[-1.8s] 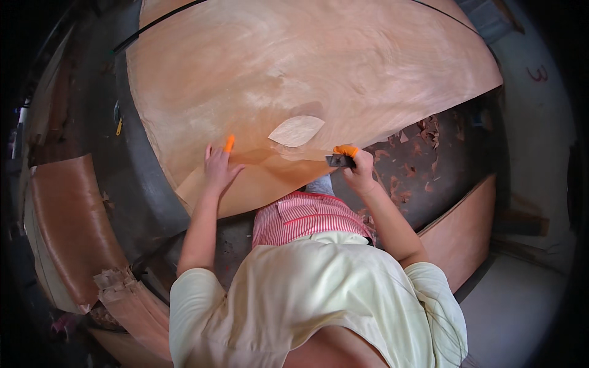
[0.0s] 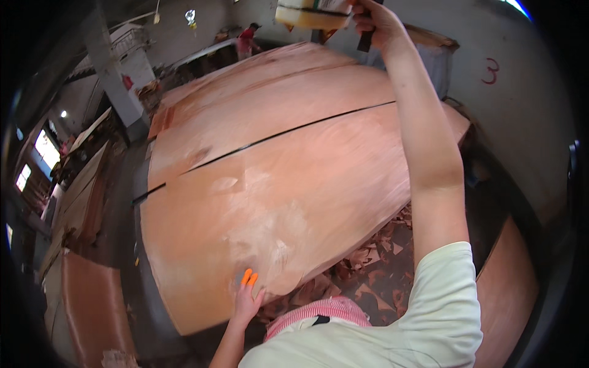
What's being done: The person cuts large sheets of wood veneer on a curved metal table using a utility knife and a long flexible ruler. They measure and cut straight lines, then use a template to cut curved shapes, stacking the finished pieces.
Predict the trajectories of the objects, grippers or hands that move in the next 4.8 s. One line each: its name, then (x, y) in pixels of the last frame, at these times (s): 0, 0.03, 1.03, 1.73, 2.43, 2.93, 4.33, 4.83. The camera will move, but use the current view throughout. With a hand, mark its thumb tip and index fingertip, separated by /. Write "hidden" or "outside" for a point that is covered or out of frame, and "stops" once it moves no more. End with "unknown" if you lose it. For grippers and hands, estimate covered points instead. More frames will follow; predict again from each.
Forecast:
black utility knife: (365, 40) (365, 42) (334, 228) (335, 265) (355, 326) (380, 348) (326, 344) (318, 346)
leaf-shaped veneer patch: hidden hidden hidden hidden hidden hidden (282, 298) (307, 308)
veneer cutout with knot hole: (242, 278) (242, 278) (242, 278) (242, 278) (261, 275) (309, 307) hidden hidden
hanging roll's white tape: (342, 9) (344, 19) (286, 207) (308, 167) stops
short white tape strip: hidden hidden hidden (321, 271) (334, 321) (361, 345) (318, 344) (314, 341)
left hand: (265, 289)/(256, 274) (264, 291)/(256, 276) (302, 221)/(309, 219) (273, 247)/(261, 232) (254, 275)/(257, 269) (296, 311)/(297, 308) (282, 295)/(276, 291) (303, 308)/(302, 303)
right hand: outside/(354, 4) (359, 1)/(353, 8) (315, 234)/(312, 231) (327, 262)/(322, 265) (347, 321)/(344, 320) (370, 347)/(368, 347) (320, 343)/(317, 345) (314, 342)/(311, 344)

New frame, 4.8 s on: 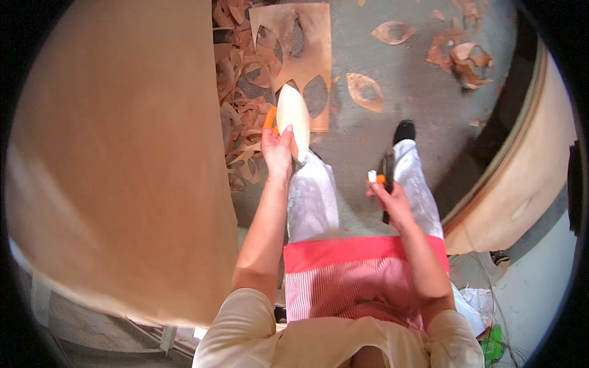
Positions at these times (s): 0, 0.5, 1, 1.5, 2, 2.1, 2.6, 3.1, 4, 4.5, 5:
black utility knife: (387, 184) (382, 345) hidden (110, 353) (97, 281) (96, 273) (97, 262) (98, 262) (93, 339) (107, 304) (90, 275)
leaf-shaped veneer patch: (294, 121) outside outside (154, 360) (138, 322) (138, 319) (139, 314) (138, 314) (133, 316) (147, 307) (143, 309)
short white tape strip: (372, 177) (343, 337) outside (124, 346) hidden hidden hidden hidden (111, 332) (118, 299) (129, 300)
left hand: (288, 127)/(277, 115) outside/(287, 367) outside (166, 336)/(169, 329) (162, 310)/(166, 302) (167, 310)/(165, 302) (178, 307)/(158, 305) (180, 310)/(157, 306) (166, 326)/(137, 321) (133, 299)/(102, 286) (137, 304)/(105, 294)
right hand: (374, 185)/(371, 185) (369, 337)/(350, 332) outside (145, 359)/(135, 351) (120, 295)/(111, 284) (119, 287)/(110, 275) (119, 278)/(110, 263) (117, 278)/(110, 262) (110, 345)/(115, 341) (117, 310)/(122, 297) (111, 291)/(118, 287)

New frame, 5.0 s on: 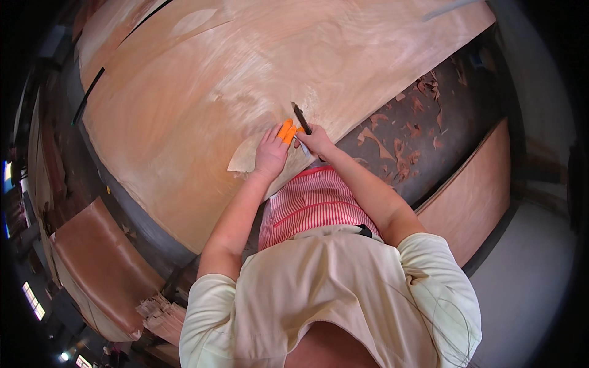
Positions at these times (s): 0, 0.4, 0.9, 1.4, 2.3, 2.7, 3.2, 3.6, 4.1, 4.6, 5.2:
black utility knife: (302, 121) (310, 127) (326, 133) (317, 133) (293, 123) (295, 121) (313, 123) (307, 120) (313, 124) stops
short white tape strip: (302, 144) (308, 135) (315, 143) (306, 144) (285, 129) (287, 128) (291, 127) (282, 123) (288, 127) stops
left hand: (285, 148)/(290, 129) (284, 148)/(292, 131) (279, 167)/(275, 145) (281, 171)/(274, 149) stops
right hand: (296, 133)/(297, 136) (317, 135)/(319, 138) (324, 146)/(324, 149) (314, 146)/(313, 148) (288, 136)/(290, 139) (289, 136)/(291, 139) (301, 128)/(301, 133) (295, 123)/(295, 128) (300, 127)/(300, 132) stops

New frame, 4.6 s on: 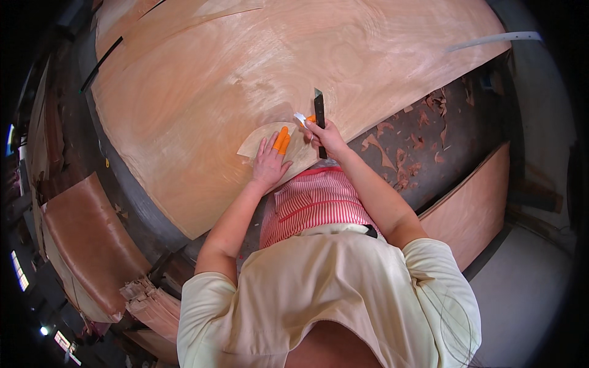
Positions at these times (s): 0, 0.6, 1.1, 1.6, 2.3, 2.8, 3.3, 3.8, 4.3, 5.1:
black utility knife: (320, 121) (324, 122) (311, 122) (322, 123) (268, 111) (264, 118) (289, 136) (365, 118) (492, 91) (365, 119)
hanging roll's white tape: (497, 38) (497, 38) (497, 38) (497, 38) (497, 38) (497, 38) (497, 38) (497, 38) (540, 60) hidden
short white tape strip: (300, 119) (304, 121) (303, 122) (317, 131) (253, 126) (262, 125) (280, 152) stops
left hand: (291, 163)/(286, 140) (291, 162)/(285, 139) (297, 158)/(290, 137) (299, 158)/(295, 136) (274, 161)/(260, 145) (264, 152)/(262, 145) (279, 172)/(270, 154) (295, 184)/(290, 163) (309, 188)/(309, 180) outside
right hand: (308, 121)/(305, 127) (311, 123)/(309, 128) (302, 133)/(302, 137) (325, 133)/(326, 133) (264, 126)/(265, 131) (275, 123)/(280, 126) (288, 150)/(288, 152) (358, 118)/(356, 120) (499, 67)/(484, 48) (356, 101)/(350, 103)

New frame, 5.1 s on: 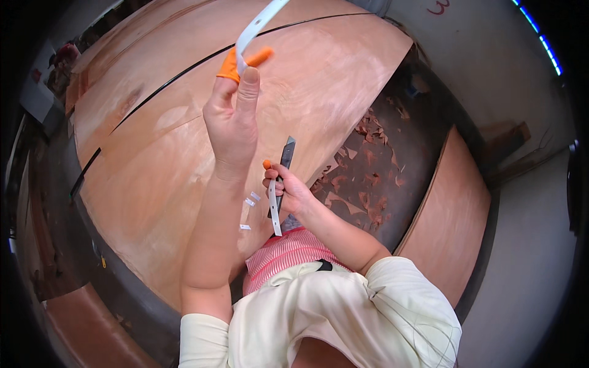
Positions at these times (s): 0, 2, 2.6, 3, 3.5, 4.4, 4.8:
black utility knife: (283, 172) (222, 219) (248, 216) (238, 225) (246, 227) (257, 253) (244, 273)
hanging roll's white tape: (258, 26) outside stops
short white tape strip: (274, 208) (225, 231) (240, 226) (235, 236) (247, 232) (241, 259) (233, 278)
large wood veneer sheet: (262, 129) (262, 129) (262, 129) (262, 129) (262, 129) (188, 183) (188, 176)
left hand: (249, 72)/(255, 62) (231, 250)/(218, 241) (228, 246)/(216, 235) (235, 252)/(227, 243) (241, 252)/(234, 241) (202, 288)/(178, 280) (162, 281)/(142, 273)
right hand: (272, 163)/(267, 165) (227, 232)/(231, 234) (244, 224)/(245, 229) (240, 236)/(241, 238) (255, 230)/(259, 227) (253, 259)/(256, 262) (236, 279)/(240, 282)

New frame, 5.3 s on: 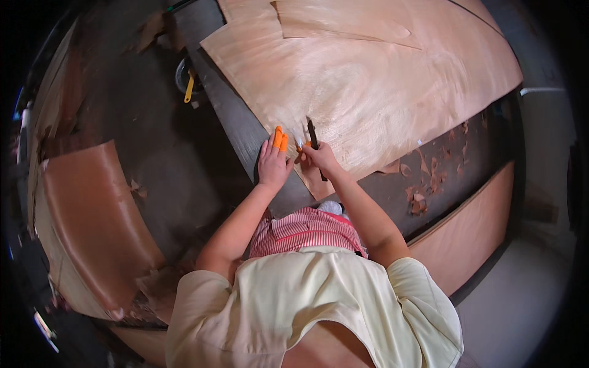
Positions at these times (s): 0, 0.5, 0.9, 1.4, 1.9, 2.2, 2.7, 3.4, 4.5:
black utility knife: (315, 143) (311, 141) (330, 228) hidden hidden hidden (214, 75) (346, 200) (301, 170)
veneer strip with leaf-shaped hole: (345, 20) (345, 20) (345, 20) (347, 22) outside outside stops
short white tape strip: (298, 140) (306, 145) (320, 221) hidden hidden hidden hidden hidden hidden
long black flexible rod: (474, 14) (474, 14) (474, 14) (474, 14) (474, 14) outside (354, 22) (347, 48) (261, 189)
large wood veneer sheet: (373, 83) (373, 83) (373, 83) (373, 83) (373, 83) (373, 83) (373, 83) (406, 91) (427, 105)
left hand: (289, 160)/(285, 137) (291, 163)/(294, 143) (290, 140)/(291, 127) (294, 16)/(289, 1) outside outside (214, 104)/(217, 106) (245, 159)/(248, 164) (230, 157)/(240, 148)
right hand: (303, 144)/(302, 150) (317, 152)/(319, 151) (321, 224)/(319, 228) (266, 239)/(264, 244) (247, 245)/(244, 248) (247, 254)/(244, 256) (215, 75)/(218, 58) (355, 190)/(355, 188) (287, 159)/(286, 163)

